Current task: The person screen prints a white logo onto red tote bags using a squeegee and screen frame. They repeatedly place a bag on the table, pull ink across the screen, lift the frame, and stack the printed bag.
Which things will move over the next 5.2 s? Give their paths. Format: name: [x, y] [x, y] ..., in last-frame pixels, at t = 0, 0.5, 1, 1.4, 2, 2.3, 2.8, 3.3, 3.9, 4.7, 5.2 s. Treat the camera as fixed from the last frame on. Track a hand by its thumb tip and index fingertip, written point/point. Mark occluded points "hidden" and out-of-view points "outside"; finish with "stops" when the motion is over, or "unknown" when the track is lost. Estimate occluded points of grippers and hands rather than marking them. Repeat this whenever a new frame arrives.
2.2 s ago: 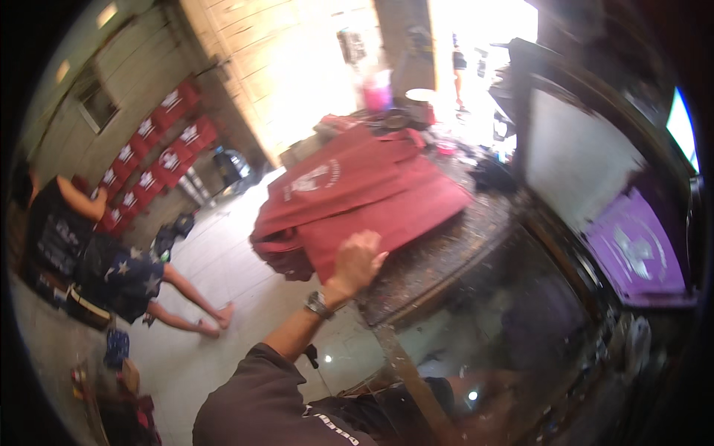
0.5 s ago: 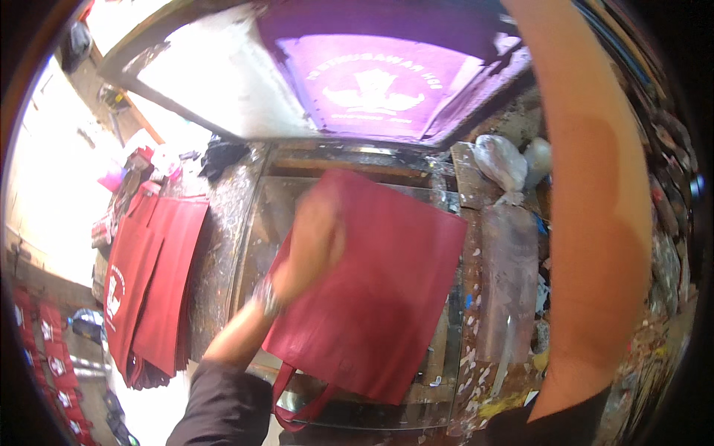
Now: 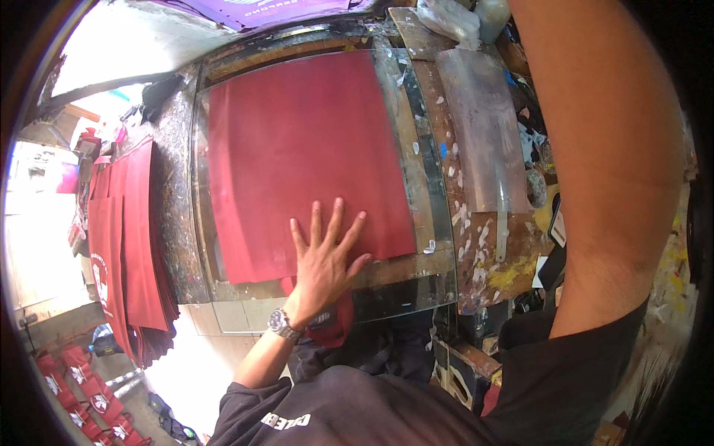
wooden screen printing frame: outside [210, 1] outside outside [193, 113] [263, 146] [268, 146] [271, 150] [268, 147] [266, 141] [176, 14]
dark squeegee: hidden hidden hidden hidden [249, 85] [316, 181] [305, 64] [287, 50] [299, 59] [310, 207] outside
red tote bag: [307, 167] [322, 158] [312, 157] [317, 152] [314, 263] stops
left hand: [366, 256]/[360, 214] [382, 250]/[378, 208] [380, 252]/[374, 211] [385, 247]/[379, 207] [148, 225]/[156, 198] [215, 256]/[225, 262] [212, 265]/[226, 266] [217, 266]/[230, 281] [214, 259]/[225, 274] [185, 269]/[213, 266] [212, 119]/[194, 102]

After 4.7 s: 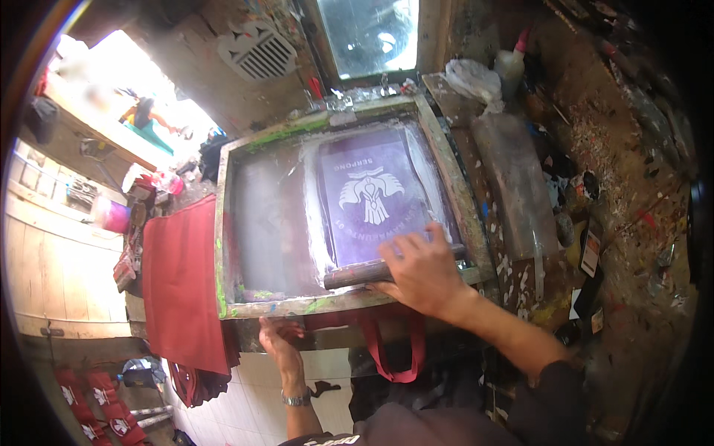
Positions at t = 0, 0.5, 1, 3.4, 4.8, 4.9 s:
wooden screen printing frame: [340, 210] [290, 98] [285, 68] hidden [335, 211] [333, 214]
dark squeegee: [385, 269] [297, 21] hidden hidden [372, 168] [358, 134]
red tote bag: [385, 318] [385, 318] [332, 228] [176, 312] hidden hidden
red tote bag: [182, 284] [182, 284] [182, 284] [388, 221] [386, 314] [386, 314]
left hand: [255, 318]/[281, 318] [285, 184]/[265, 166] [241, 230]/[240, 223] [436, 307]/[429, 264] [297, 313]/[301, 324] [294, 315]/[297, 326]
right hand: [378, 277]/[390, 257] [294, 28]/outside outside unknown

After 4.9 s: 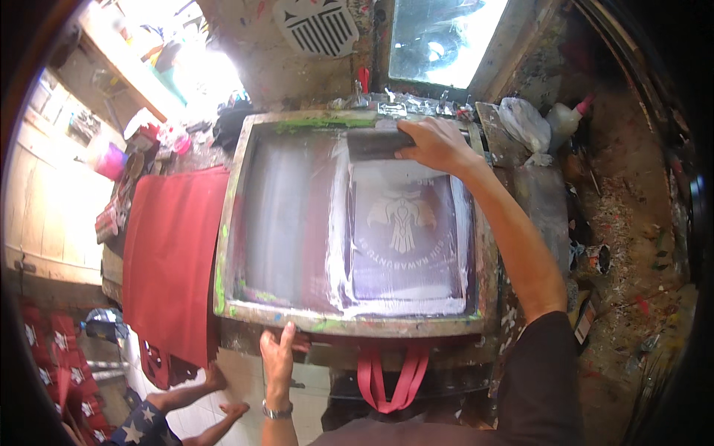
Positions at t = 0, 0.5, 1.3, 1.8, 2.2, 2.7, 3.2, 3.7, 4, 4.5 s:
wooden screen printing frame: [351, 221] [356, 227] [387, 177] [379, 36] [350, 31] [367, 22] [365, 28] [361, 20] [345, 18] [348, 32]
dark squeegee: [402, 144] [404, 276] [449, 92] outside outside outside outside outside outside outside
red tote bag: [393, 346] [393, 346] [393, 346] [329, 241] [137, 246] [161, 249] stops
left hand: [288, 321]/[287, 331] [287, 327]/[284, 337] [264, 206]/[251, 188] [235, 236]/[238, 231] [120, 304]/[95, 327] [398, 80]/[321, 44] [314, 197]/[310, 206] [306, 219]/[300, 228] [312, 220]/[305, 227] [304, 222]/[297, 228]
right hand: [397, 158]/[409, 141] [406, 282]/[422, 275] [431, 110]/[500, 81] outside outside outside outside outside outside outside

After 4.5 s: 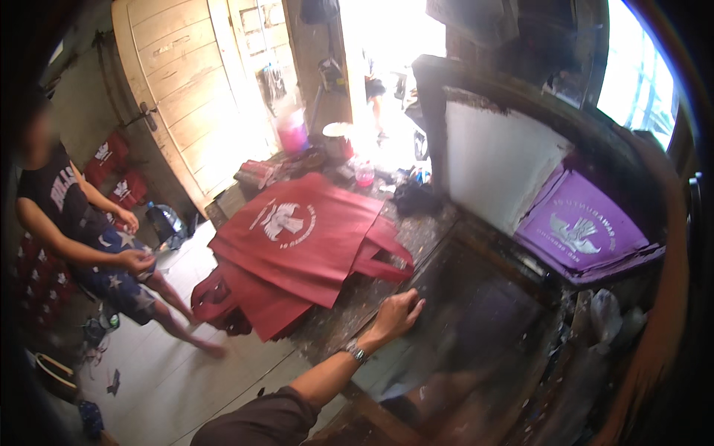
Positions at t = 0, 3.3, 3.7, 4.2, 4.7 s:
wooden screen printing frame: [535, 184] hidden [539, 197] [463, 312] [460, 328]
dark squeegee: [627, 136] hidden [599, 138] [483, 386] [471, 395]
red tote bag: [271, 312] [480, 363] [491, 364] [432, 423] [432, 423]
left hand: [425, 301]/[416, 301] [449, 445]/[475, 414] outside/[479, 417] [379, 349]/[369, 352] [437, 379]/[441, 364]

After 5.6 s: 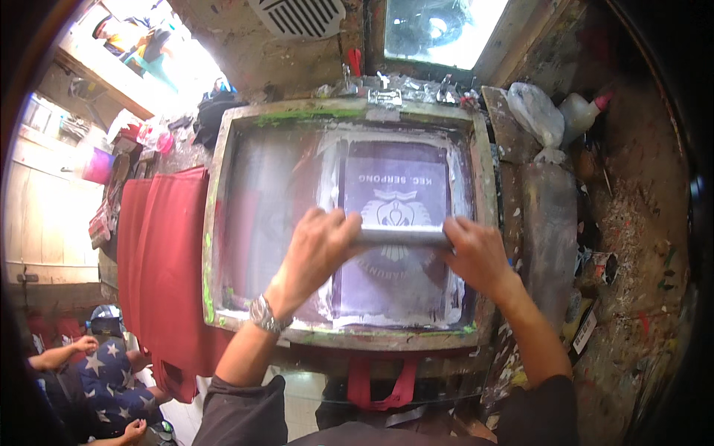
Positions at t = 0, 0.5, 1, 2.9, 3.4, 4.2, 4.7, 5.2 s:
wooden screen printing frame: [348, 223] [351, 215] [352, 81] [301, 27] [321, 28] [356, 30] [349, 221] [347, 214]
dark squeegee: [399, 236] [390, 310] outside hidden hidden hidden [398, 279] [403, 139]
red tote bag: [167, 268] [167, 268] [167, 268] [363, 276] [390, 254] [415, 252] [386, 357] [386, 357]
left hand: [360, 244]/[347, 231] [299, 327]/[278, 307] [281, 197]/[261, 174] [410, 308]/[415, 269] [439, 334]/[443, 291] [451, 337]/[457, 295] [315, 324]/[324, 324] [321, 330]/[314, 340]
right hand: [441, 248]/[451, 234] [397, 328]/[419, 306] outside unknown

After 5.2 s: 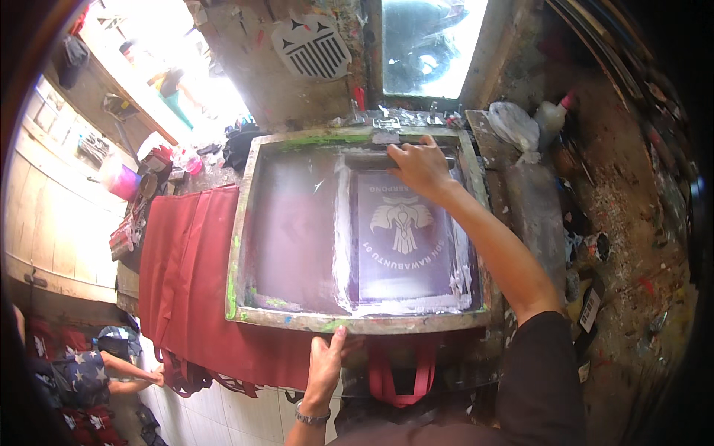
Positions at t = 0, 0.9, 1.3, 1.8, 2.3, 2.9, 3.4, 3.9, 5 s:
wooden screen printing frame: [359, 229] [358, 236] [362, 231] [375, 120] [327, 80] [336, 76] [339, 76] [341, 76] [358, 236]
dark squeegee: [402, 161] [398, 253] [405, 301] [405, 45] outside hidden hidden hidden [408, 299]
red tote bag: [402, 340] [402, 340] [402, 340] [402, 340] [224, 291] [172, 297] hidden hidden hidden
red tote bag: [206, 290] [206, 290] [206, 290] [206, 290] [206, 290] [332, 276] [400, 249] [402, 250] [394, 341]
left hand: [341, 325]/[334, 339] [341, 333]/[333, 348] [332, 321]/[328, 334] [331, 218]/[316, 192] [147, 313]/[142, 299] [388, 348]/[396, 315] [464, 329]/[467, 287] [470, 335]/[473, 292] [291, 327]/[275, 317]
right hand: [390, 175]/[396, 162] [408, 256]/[409, 246] [401, 308]/[410, 286] [385, 51]/[453, 39] outside outside unknown

